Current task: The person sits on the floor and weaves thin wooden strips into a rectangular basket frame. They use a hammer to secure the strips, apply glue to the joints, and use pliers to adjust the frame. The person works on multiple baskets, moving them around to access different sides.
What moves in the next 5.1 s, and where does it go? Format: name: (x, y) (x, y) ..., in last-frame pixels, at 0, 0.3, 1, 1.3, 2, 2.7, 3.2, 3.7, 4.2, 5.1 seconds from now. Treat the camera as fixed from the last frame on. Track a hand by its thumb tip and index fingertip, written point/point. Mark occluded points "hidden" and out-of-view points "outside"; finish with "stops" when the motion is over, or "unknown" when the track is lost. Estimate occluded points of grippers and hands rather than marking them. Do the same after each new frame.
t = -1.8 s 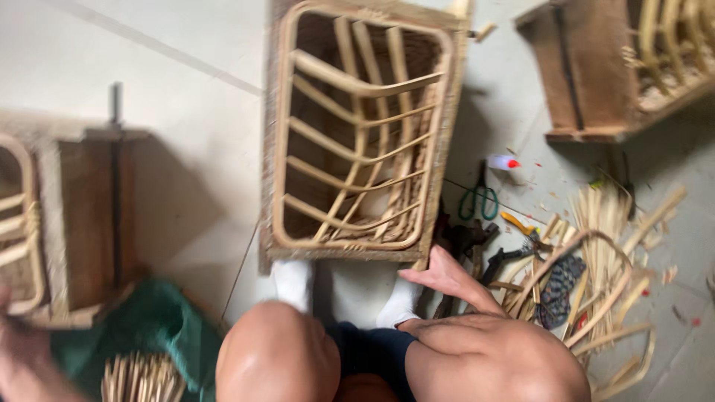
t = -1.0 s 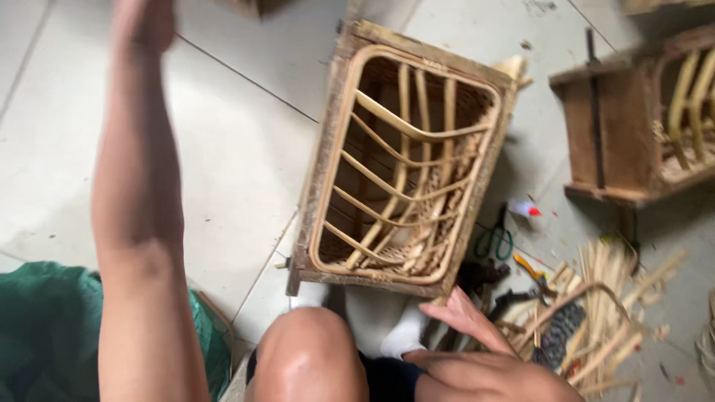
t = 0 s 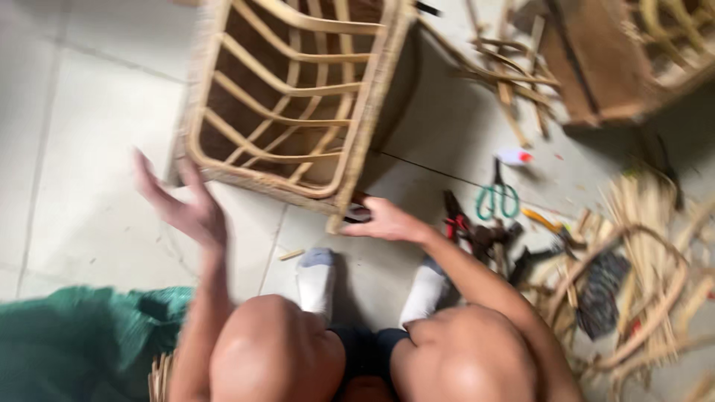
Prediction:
pale wooden mold with woven basket: (296, 89) (265, 109) (119, 111) (119, 111) (89, 166) (112, 163) stops
long curved bamboo strip: (452, 54) (452, 54) (452, 54) (452, 54) (452, 54) (452, 54) (452, 54) (338, 63) (299, 48) hidden
bunch of short bamboo strips: (514, 73) (514, 73) (514, 73) (514, 73) (514, 73) (514, 73) (514, 73) (463, 23) (593, 122) (603, 237)
left hand: (188, 169)/(141, 161) (244, 215)/(264, 207) outside/(25, 207) (53, 229)/(32, 227) (39, 280)/(45, 275) (222, 213)/(201, 198) (353, 154)/(333, 130) (372, 111)/(366, 105) (433, 111)/(430, 98) unknown
right hand: (341, 233)/(337, 208) (349, 201)/(344, 173) (325, 168)/(323, 124) (281, 146)/(265, 88) (254, 194)/(253, 187) (402, 96)/(425, 45) (448, 79)/(506, 12) (447, 66)/(458, 31) (485, 17)/(479, 22) (563, 248)/(584, 244)

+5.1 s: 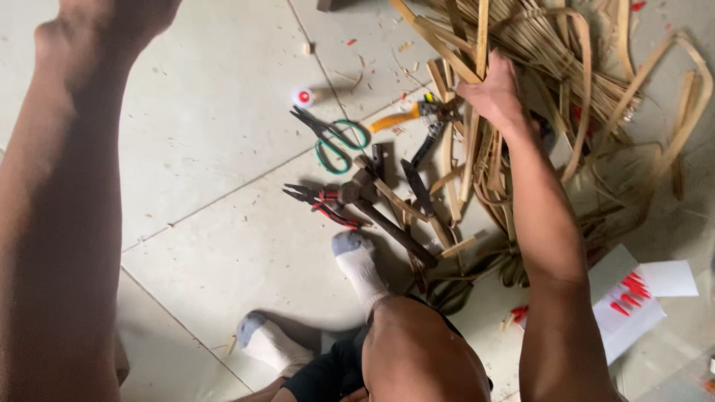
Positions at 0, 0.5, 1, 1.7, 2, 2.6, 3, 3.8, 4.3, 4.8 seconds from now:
reddish wooden mold with woven basket: hidden hidden outside (131, 15) (151, 7) outside (188, 83) (156, 235) (162, 239) (148, 257)
bunch of short bamboo strips: (467, 54) (429, 84) (410, 47) stops
small glue bottle with red cap: (303, 97) (303, 97) (303, 97) (340, 53) (330, 30) stops
hammer with dark wooden handle: (380, 216) (380, 216) (380, 216) (380, 216) (380, 216) (380, 216) (380, 216) (380, 216) (380, 216) (392, 174)
right hand: (456, 89)/(477, 59) (412, 122)/(449, 76) (347, 99)/(362, 46) (335, 65)/(344, 54) (355, 72)/(370, 21) (289, 124)/(307, 101) (322, 180)/(327, 158) (350, 205)/(348, 166) (381, 198)/(373, 172) (404, 202)/(398, 200)

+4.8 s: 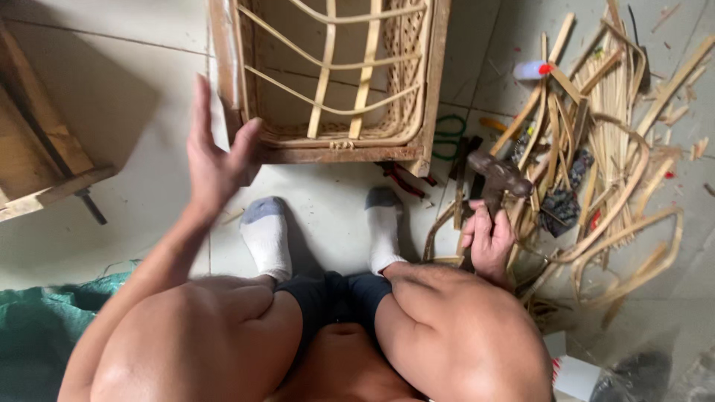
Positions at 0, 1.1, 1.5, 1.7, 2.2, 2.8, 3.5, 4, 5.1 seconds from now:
reddish wooden mold with woven basket: (330, 73) (325, 65) (323, 42) (331, 36) (321, 30) (316, 15) outside (323, 9) (327, 9)
hammer with dark wooden handle: (496, 190) (326, 148) (243, 117) (230, 57) outside outside outside outside (511, 38)
left hand: (252, 125)/(201, 79) (209, 117)/(219, 95) (195, 119)/(217, 101) (214, 115)/(231, 102) (230, 82)/(224, 60) (231, 58)/(227, 38) (256, 121)/(225, 74) (284, 174)/(300, 137) (294, 171)/(290, 134)
right hand: (481, 215)/(473, 211) (352, 172)/(350, 155) (280, 138)/(266, 114) (266, 80)/(260, 68) outside outside outside outside outside

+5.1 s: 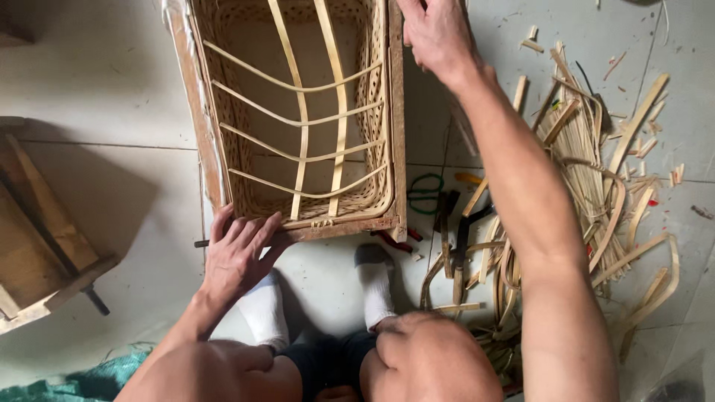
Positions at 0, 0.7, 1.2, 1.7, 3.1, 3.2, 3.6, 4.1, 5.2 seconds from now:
reddish wooden mold with woven basket: (299, 112) (299, 120) (306, 135) (309, 146) (300, 138) (297, 135) (322, 130) (320, 153) (310, 165)
hammer with dark wooden handle: (460, 117) (430, 33) (420, 90) (416, 143) (458, 97) (449, 95) (445, 124) (426, 233) (419, 282)
left hand: (284, 245)/(277, 216) (286, 237)/(280, 210) (284, 236)/(288, 208) (279, 235)/(297, 215) (279, 238)/(271, 212) (252, 226)/(224, 201) (238, 206)/(224, 182) (242, 200)/(233, 176) (234, 204)/(222, 182)
right hand: outside/(401, 17) (436, 43)/(424, 35) (433, 116)/(423, 111) (429, 170)/(428, 152) (437, 54)/(434, 23) (424, 40)/(411, 19) (445, 148)/(439, 161) (430, 256)/(434, 242) (424, 274)/(437, 256)

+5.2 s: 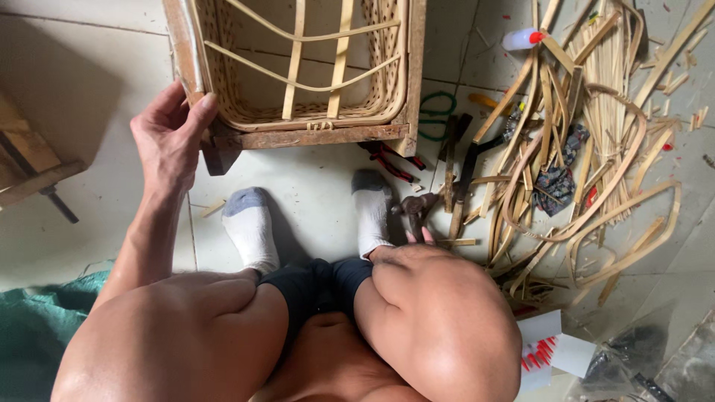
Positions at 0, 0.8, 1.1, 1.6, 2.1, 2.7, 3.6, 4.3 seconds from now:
reddish wooden mold with woven basket: (304, 61) (313, 38) (306, 32) (283, 15) (300, 6) (282, 1) outside outside
red-handled pliers: (391, 159) (390, 167) (409, 206) (264, 114) (255, 116) (228, 87) (269, 52) outside
left hand: (210, 103)/(195, 76) (213, 105)/(206, 71) (213, 123)/(192, 69) (225, 144)/(187, 91) (246, 129)/(201, 91) (201, 94)/(182, 54) (172, 47)/(170, 24) outside
right hand: (423, 208)/(438, 189) (397, 182)/(420, 164) (423, 229)/(425, 229) (325, 132)/(322, 101) (322, 128)/(308, 104) (296, 127)/(313, 121) (329, 101)/(331, 93) outside

